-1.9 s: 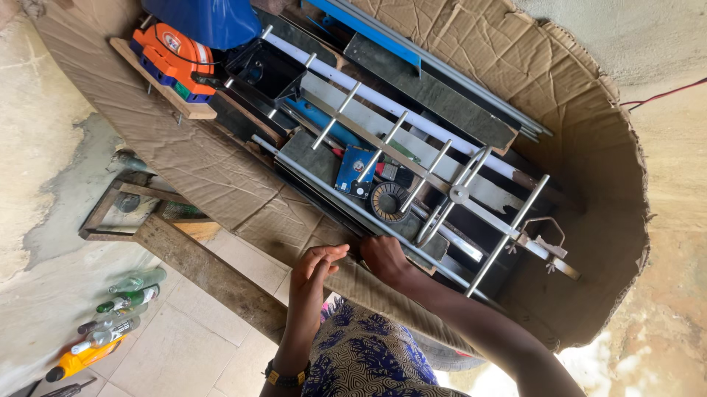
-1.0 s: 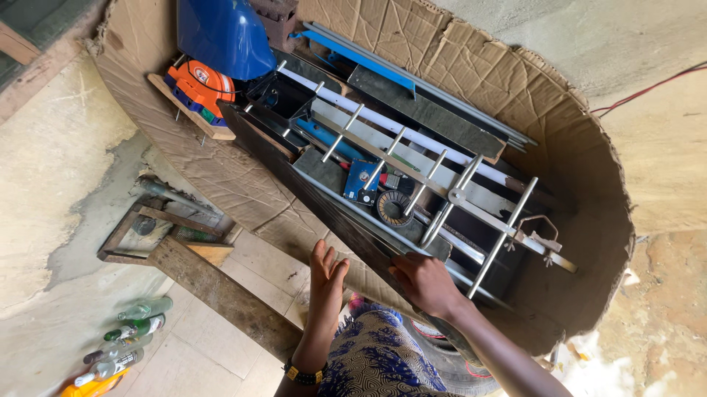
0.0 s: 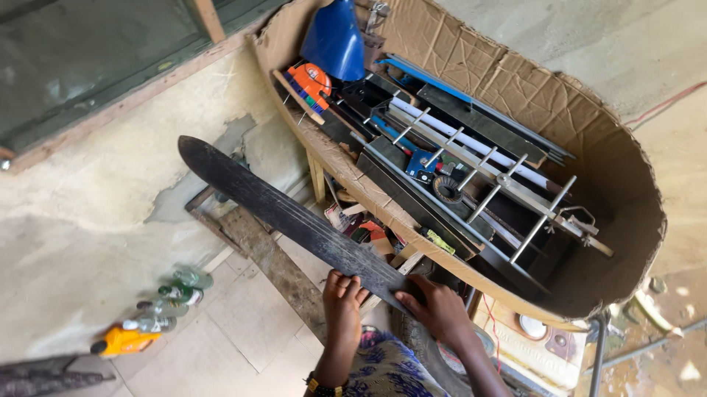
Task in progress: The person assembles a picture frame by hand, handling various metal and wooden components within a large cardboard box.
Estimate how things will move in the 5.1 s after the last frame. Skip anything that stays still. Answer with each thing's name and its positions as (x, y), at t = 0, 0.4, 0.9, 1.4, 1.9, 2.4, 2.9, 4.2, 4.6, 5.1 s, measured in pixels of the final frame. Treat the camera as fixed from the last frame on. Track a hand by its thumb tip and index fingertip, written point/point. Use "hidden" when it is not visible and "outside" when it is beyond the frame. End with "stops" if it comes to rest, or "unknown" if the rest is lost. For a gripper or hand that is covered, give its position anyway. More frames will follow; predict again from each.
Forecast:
black machete: (314, 235) (266, 283) (253, 386) outside outside outside outside outside outside outside
left hand: (357, 278)/(354, 274) (338, 296)/(342, 287) (317, 359)/(318, 346) outside outside outside outside outside outside outside
right hand: (396, 294)/(407, 277) (393, 288)/(394, 282) (366, 321)/(369, 317) outside outside outside outside outside outside outside

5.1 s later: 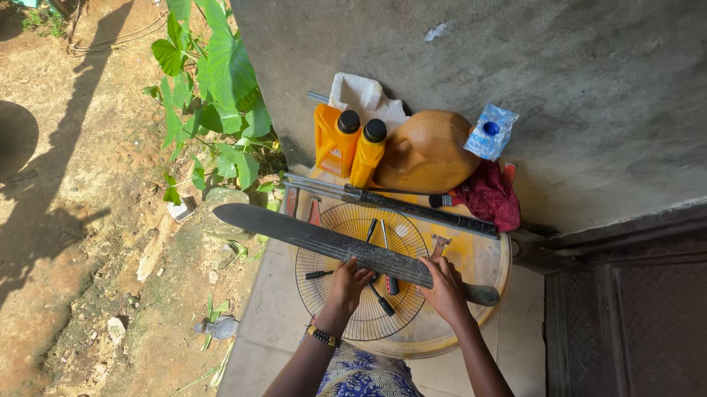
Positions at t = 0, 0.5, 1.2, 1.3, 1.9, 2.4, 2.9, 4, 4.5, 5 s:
black machete: (352, 251) (351, 234) (352, 234) (352, 235) (361, 235) (361, 235) (361, 235) (361, 235) (361, 235) hidden
left hand: (349, 261)/(356, 256) (345, 241)/(357, 244) (349, 240)/(355, 246) (350, 241)/(358, 246) (389, 242)/(407, 237) (435, 300)/(434, 262) (370, 238)/(378, 231) outside outside outside
right hand: (419, 289)/(421, 257) (413, 263)/(414, 236) (412, 263)/(416, 236) (412, 264)/(416, 237) (393, 269)/(399, 239) (439, 265)/(412, 255) (419, 280)/(404, 265) outside outside outside

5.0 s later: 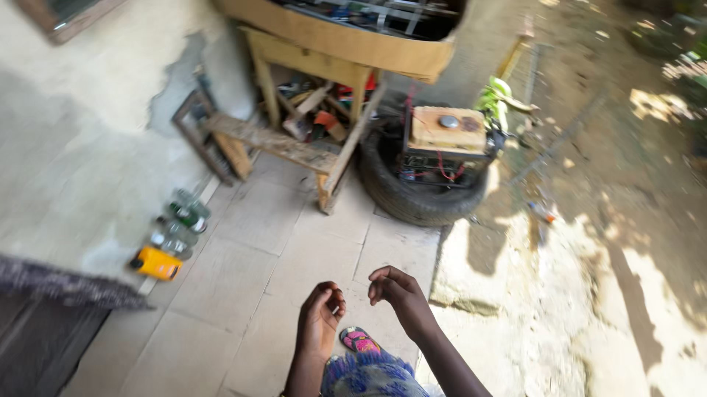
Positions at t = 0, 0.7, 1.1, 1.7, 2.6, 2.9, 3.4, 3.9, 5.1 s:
long grey metal rod: (362, 13) (362, 13) (362, 13) (362, 13) (362, 13) (362, 13) (362, 13) (362, 13) (353, 32)
left hand: (328, 290)/(334, 288) (453, 287)/(457, 287) (522, 268)/(528, 271) (551, 245)/(556, 249) (436, 128)/(441, 129) (398, 105)/(402, 105) (370, 65)/(374, 65) (357, 28)/(362, 28) (352, 1)/outside
right hand: (383, 279)/(371, 283) (514, 299)/(503, 295) (585, 290)/(573, 285) (603, 280)/(594, 273) (477, 135)/(469, 135) (435, 99)/(427, 101) (400, 51)/(394, 54) (393, 28)/(387, 30) (387, 36)/(386, 38)

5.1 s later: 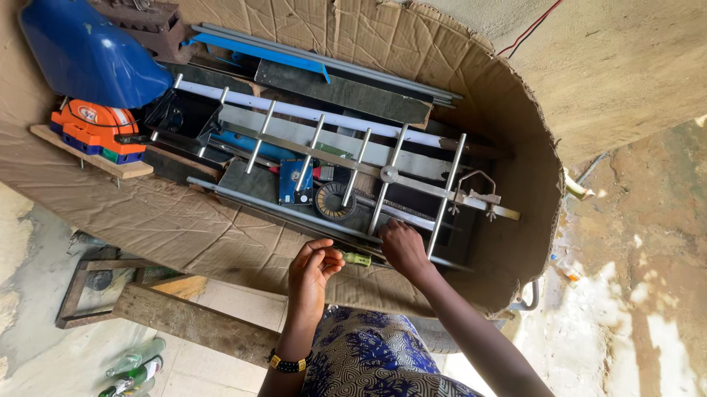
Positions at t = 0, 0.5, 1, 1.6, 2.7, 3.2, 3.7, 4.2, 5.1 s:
long grey metal rod: (329, 224) (320, 226) (196, 273) outside outside outside outside outside outside
left hand: (320, 251)/(330, 243) (316, 243)/(323, 236) (294, 261)/(315, 255) (257, 394)/(281, 375) outside outside outside outside outside
right hand: (389, 239)/(387, 236) (376, 246)/(377, 238) (340, 282)/(340, 265) (342, 379)/(338, 366) outside outside outside outside outside

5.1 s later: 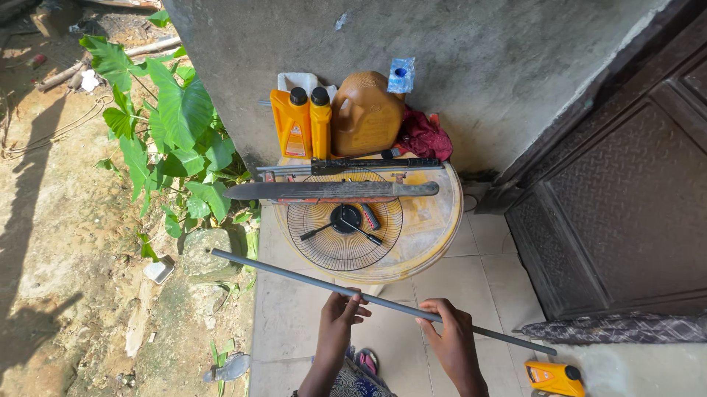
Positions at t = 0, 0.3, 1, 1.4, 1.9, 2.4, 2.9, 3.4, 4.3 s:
long grey metal rod: (381, 302) (366, 259) (314, 173) (332, 180) stops
left hand: (356, 295)/(361, 293) (343, 254)/(346, 259) (308, 180)/(313, 177) (309, 178)/(313, 172) (309, 184)/(312, 180) (324, 185)/(326, 184) (321, 173)/(328, 175) (339, 172)/(349, 175) outside
right hand: (416, 319)/(423, 306) (402, 268)/(403, 257) (351, 176)/(348, 170) (354, 178)/(350, 172) (360, 178)/(356, 171) (359, 173)/(359, 165) (348, 167)/(343, 168) (369, 177)/(362, 177) outside

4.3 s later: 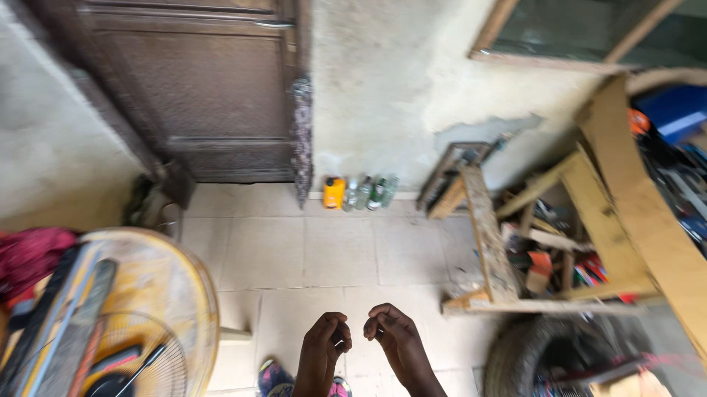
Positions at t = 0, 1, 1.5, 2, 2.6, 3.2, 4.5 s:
small black plastic box: hidden hidden (674, 157) (674, 157) (674, 157) (674, 157) (693, 156)
left hand: (333, 320)/(345, 321) (510, 276)/(513, 287) (608, 300)/(610, 309) (652, 295)/(656, 305) (704, 247)/outside (684, 166)/(698, 175) (655, 175)/(651, 183)
right hand: (381, 314)/(370, 317) (547, 315)/(537, 306) (654, 348)/(643, 338) outside/(700, 329) outside outside outside

